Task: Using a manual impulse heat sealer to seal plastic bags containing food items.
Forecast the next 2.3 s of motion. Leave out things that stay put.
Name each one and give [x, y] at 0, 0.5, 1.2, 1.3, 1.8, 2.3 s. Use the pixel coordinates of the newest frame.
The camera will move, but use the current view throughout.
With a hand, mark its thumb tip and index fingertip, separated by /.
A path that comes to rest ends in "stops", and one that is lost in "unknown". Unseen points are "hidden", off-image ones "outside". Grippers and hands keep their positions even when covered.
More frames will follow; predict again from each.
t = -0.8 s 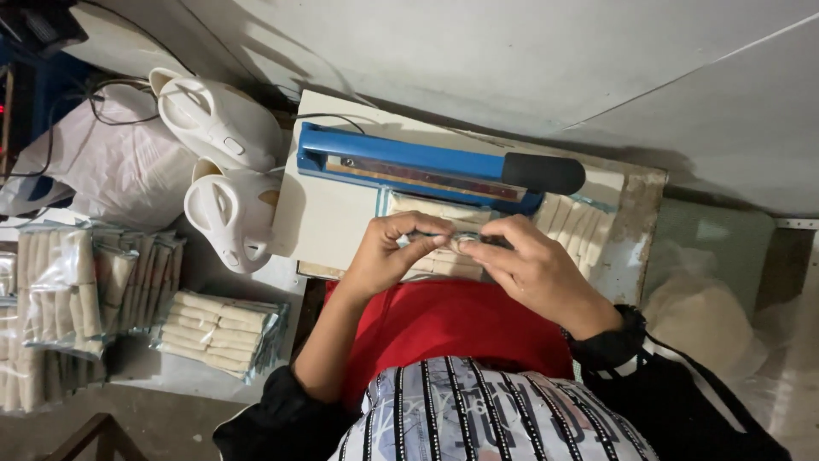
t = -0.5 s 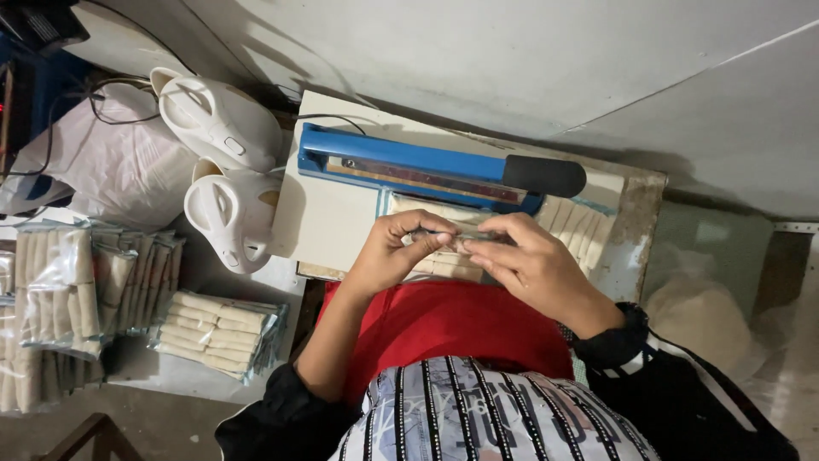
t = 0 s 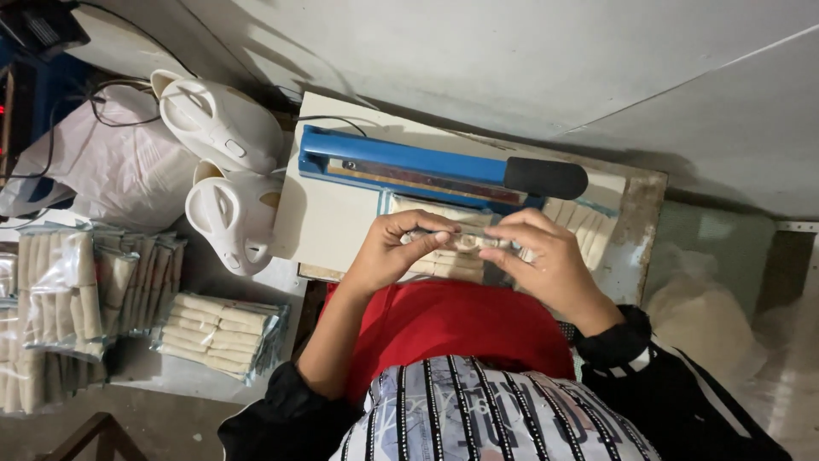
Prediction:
clear plastic bag of spring rolls: [454, 250] [452, 250] [447, 243] [449, 236] [451, 230] [448, 221]
left hand: [451, 238]/[456, 232] [450, 251]/[454, 226] [438, 187]/[433, 188] [433, 179]/[426, 179] [420, 174]/[418, 181] [489, 262]/[494, 211]
right hand: [480, 256]/[478, 231] [487, 241]/[488, 240] [496, 200]/[499, 197] [492, 190]/[499, 187] [490, 184]/[499, 180] [586, 111]/[572, 121]

